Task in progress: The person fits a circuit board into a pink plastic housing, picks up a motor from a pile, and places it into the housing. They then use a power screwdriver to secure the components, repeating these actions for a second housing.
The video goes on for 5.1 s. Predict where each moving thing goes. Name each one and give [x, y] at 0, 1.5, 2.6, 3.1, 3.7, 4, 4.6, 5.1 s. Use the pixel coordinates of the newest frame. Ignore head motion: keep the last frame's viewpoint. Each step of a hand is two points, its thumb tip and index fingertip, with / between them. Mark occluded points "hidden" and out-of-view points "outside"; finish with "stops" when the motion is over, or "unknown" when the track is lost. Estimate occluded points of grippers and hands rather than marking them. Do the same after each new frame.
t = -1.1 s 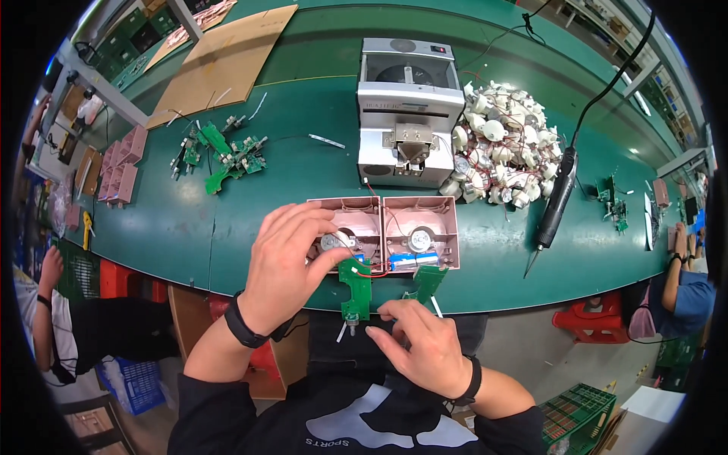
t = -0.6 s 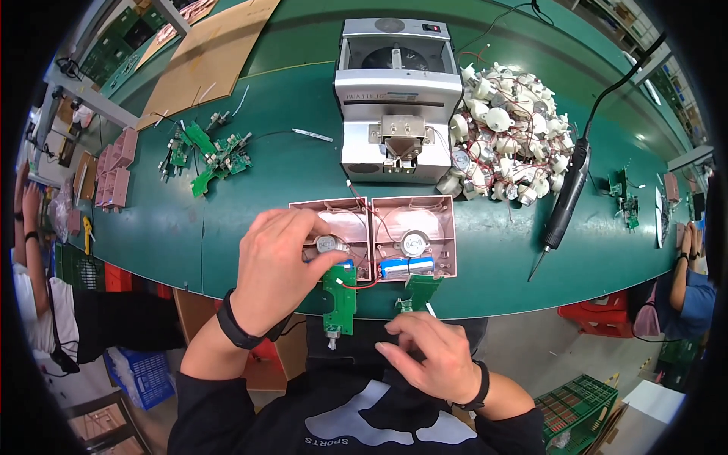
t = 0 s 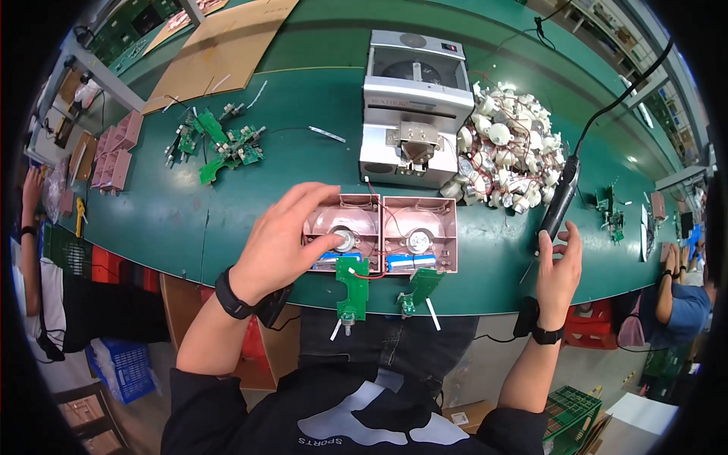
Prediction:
black electric screwdriver: [559, 202] [516, 70] [469, 195] [541, 144] [445, 234] [363, 230] [366, 199] [461, 98]
left hand: [338, 240]/[332, 195] [344, 238]/[358, 190] stops
right hand: [548, 235]/[567, 223] [542, 17]/[506, 13] [522, 215]/[526, 180] [584, 119]/[552, 92] [594, 242]/[574, 161] [487, 265]/[522, 190] [493, 210]/[489, 163] [530, 50]/[487, 46]

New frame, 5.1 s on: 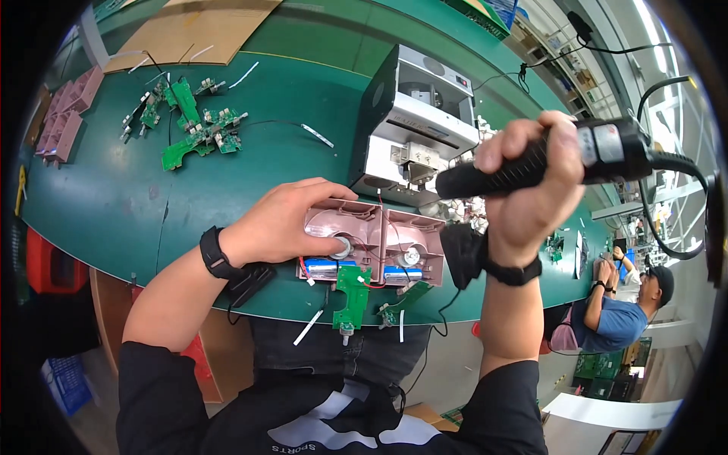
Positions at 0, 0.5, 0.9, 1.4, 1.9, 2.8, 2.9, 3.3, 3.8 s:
black electric screwdriver: [538, 162] [476, 273] [458, 251] [451, 219] [553, 168] [395, 228] [395, 220] [407, 217] [406, 204]
left hand: [338, 247]/[351, 200] [339, 245]/[352, 200] [339, 247]/[354, 200] [341, 246]/[356, 199] [329, 218]/[336, 192] [337, 199]/[340, 198] [333, 199]/[335, 197] [347, 201]/[349, 201] [345, 194]/[346, 194]
right hand: [578, 137]/[540, 114] [495, 301]/[486, 213] [450, 268]/[456, 202] [413, 209]/[431, 175] [603, 144]/[570, 114] [379, 230]/[397, 169] [370, 227]/[391, 170] [407, 199]/[409, 172] [409, 181]/[407, 159]

